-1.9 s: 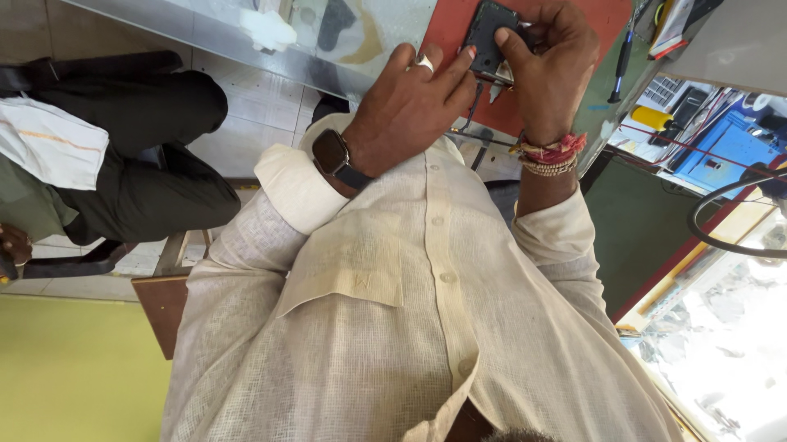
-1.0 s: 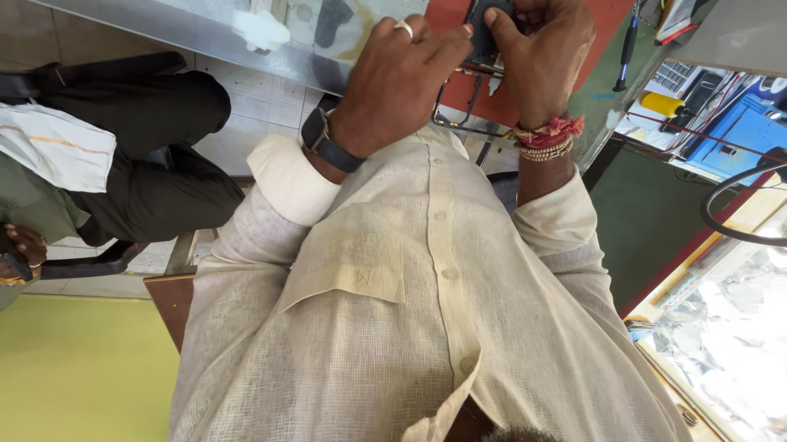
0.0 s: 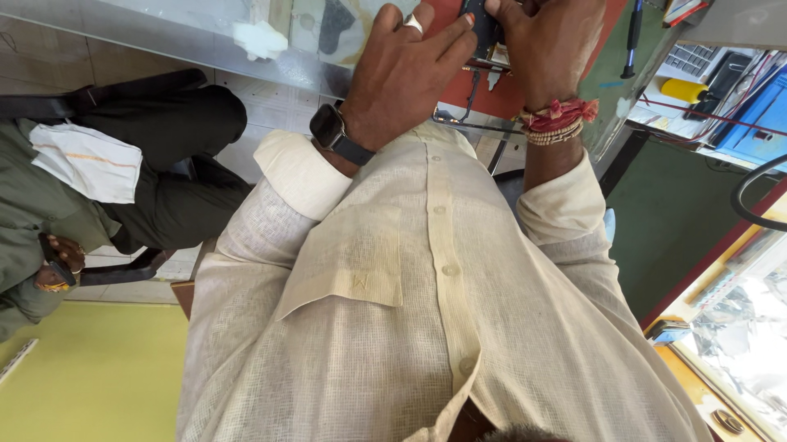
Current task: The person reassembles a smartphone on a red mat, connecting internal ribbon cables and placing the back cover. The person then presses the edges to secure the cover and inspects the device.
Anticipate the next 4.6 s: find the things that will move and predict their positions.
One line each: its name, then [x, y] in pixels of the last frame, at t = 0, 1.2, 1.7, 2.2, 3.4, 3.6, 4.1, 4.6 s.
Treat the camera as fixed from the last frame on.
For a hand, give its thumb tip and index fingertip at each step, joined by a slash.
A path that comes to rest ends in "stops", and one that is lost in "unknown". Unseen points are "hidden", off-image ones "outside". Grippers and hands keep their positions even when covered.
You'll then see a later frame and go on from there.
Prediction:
left hand: [442, 52]/[461, 32] [446, 51]/[458, 40] [450, 55]/[459, 42] [444, 41]/[469, 14] [444, 34]/[469, 11] [441, 35]/[467, 12] [450, 39]/[477, 19] [459, 61]/[477, 17]
right hand: outside/[521, 4] [500, 27]/[488, 5] [483, 41]/[503, 18] [470, 56]/[497, 31] [515, 27]/[519, 16] [497, 36]/[513, 23] [532, 41]/[526, 35] [490, 150]/[506, 123]

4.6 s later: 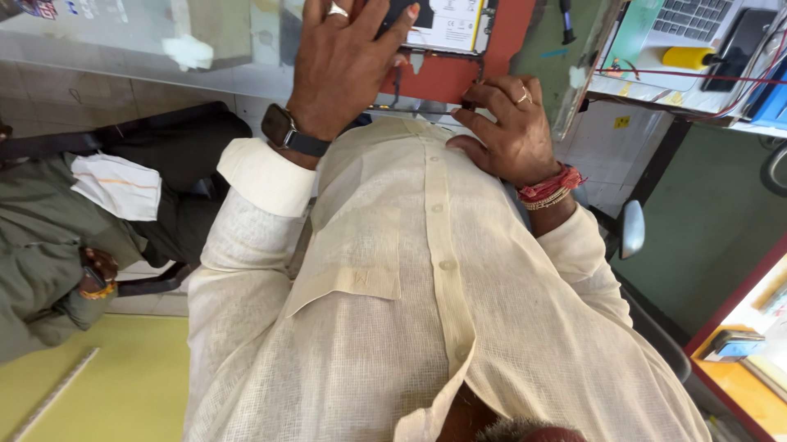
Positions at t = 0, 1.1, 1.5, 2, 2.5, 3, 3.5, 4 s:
black smartphone with exposed battery: [433, 22] [417, 28] [424, 30] [421, 46] [423, 44] [423, 44] [423, 45] [404, 48]
thin dark phone housing frame: [416, 86] [389, 97] [424, 72] [418, 57] [420, 50] [420, 48] [415, 48] hidden
left hand: [402, 58]/[407, 13] [399, 69]/[397, 26] [387, 59]/[384, 10] [373, 83]/outside [376, 78]/outside stops
right hand: [450, 142]/[459, 113] [461, 110]/[462, 111] [502, 60]/[501, 58] [496, 21]/[491, 26] [498, 11]/[494, 14] [496, 11]/[495, 11] [497, 21]/[501, 14] [407, 77]/[406, 34]

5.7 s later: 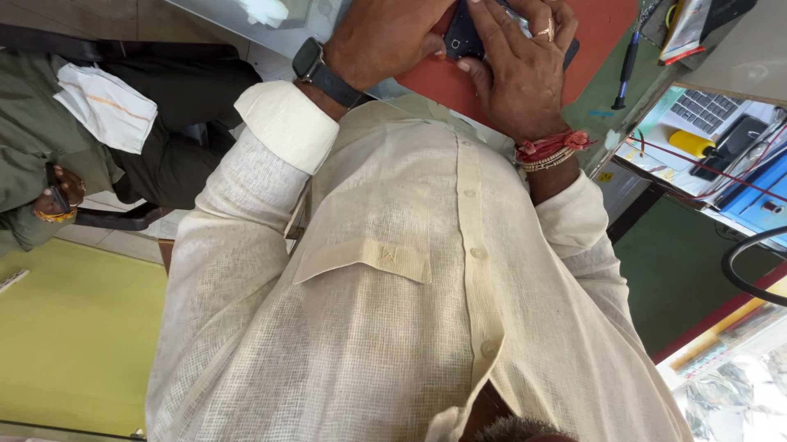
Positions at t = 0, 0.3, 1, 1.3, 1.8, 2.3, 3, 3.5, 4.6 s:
black smartphone with exposed battery: [507, 34] [495, 38] [509, 46] [510, 46] [507, 47] [506, 39] [504, 28] [464, 7] [479, 14]
right hand: [462, 59]/outside [454, 59]/outside [486, 73]/outside [491, 84]/outside [497, 82]/outside [503, 74]/[504, 71] [506, 140]/[526, 142] [510, 60]/[559, 5] [499, 76]/outside

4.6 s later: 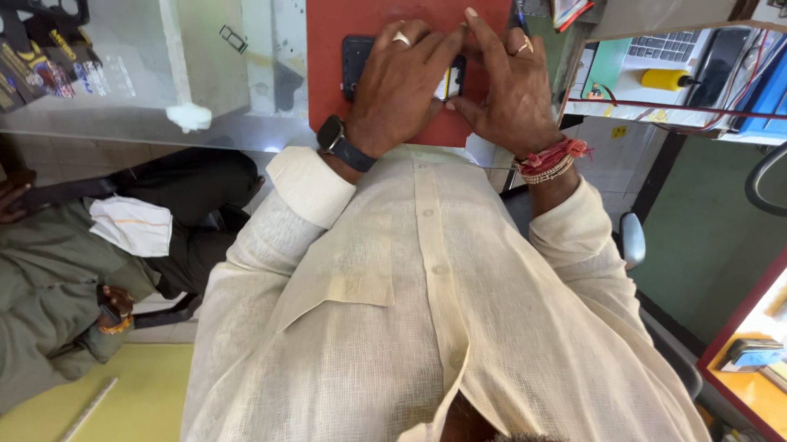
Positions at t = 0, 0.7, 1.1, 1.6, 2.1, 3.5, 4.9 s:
black smartphone with exposed battery: [408, 69] [442, 73] [452, 72] [449, 73] [452, 63] [454, 77] [516, 75]
left hand: [440, 90]/[461, 25] [439, 95]/outside [443, 93]/[452, 2] [423, 102]/[425, 13] [399, 92]/[398, 19] unknown
right hand: [450, 108]/[475, 13] [465, 101]/[485, 10] [459, 100]/[485, 4] [447, 104]/[462, 16] [416, 105]/[400, 73] [460, 114]/[487, 47] [526, 72]/[568, 14]

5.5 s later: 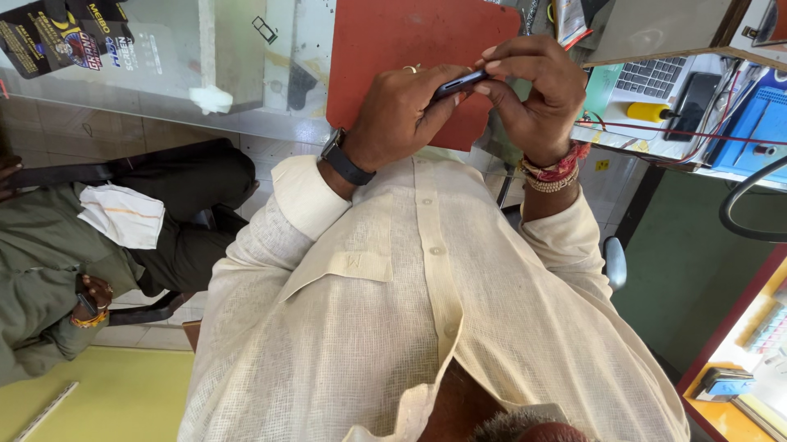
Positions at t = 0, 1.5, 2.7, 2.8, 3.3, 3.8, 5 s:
black smartphone with exposed battery: [455, 86] [432, 82] [443, 67] [443, 66] [449, 52] stops
left hand: [457, 95]/[465, 70] [412, 77]/[418, 52] [432, 72]/[434, 51] [437, 68]/[439, 38] [461, 38]/[463, 17] [466, 49]/[469, 34] [461, 30]/[462, 11]
right hand: [474, 80]/[493, 66] [458, 89]/[464, 81] [472, 66]/[485, 59] [468, 68]/[482, 61] [478, 40]/[495, 22] [479, 46]/[491, 34] [496, 27]/[485, 20]

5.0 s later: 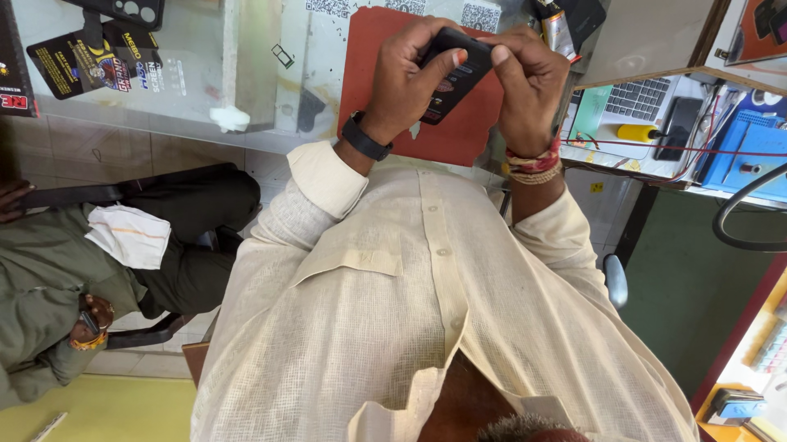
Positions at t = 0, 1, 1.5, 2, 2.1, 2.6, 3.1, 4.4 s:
black smartphone with exposed battery: [453, 76] [446, 95] [452, 96] [449, 96] [449, 97] [447, 102] [450, 104] [436, 74]
left hand: [462, 53]/[463, 36] [472, 68]/[468, 63] [472, 65]/[474, 65] [476, 69]/[470, 69] [476, 69]/[469, 70] [471, 70]/[469, 77] [465, 89]/[464, 46] [387, 63]/[402, 62]
right hand: [494, 51]/[484, 44] [484, 75]/[476, 74] [477, 81]/[479, 78] [485, 79]/[481, 84] [487, 79]/[479, 83] [479, 92]/[474, 87] [486, 92]/[485, 89] [470, 102]/[468, 78]

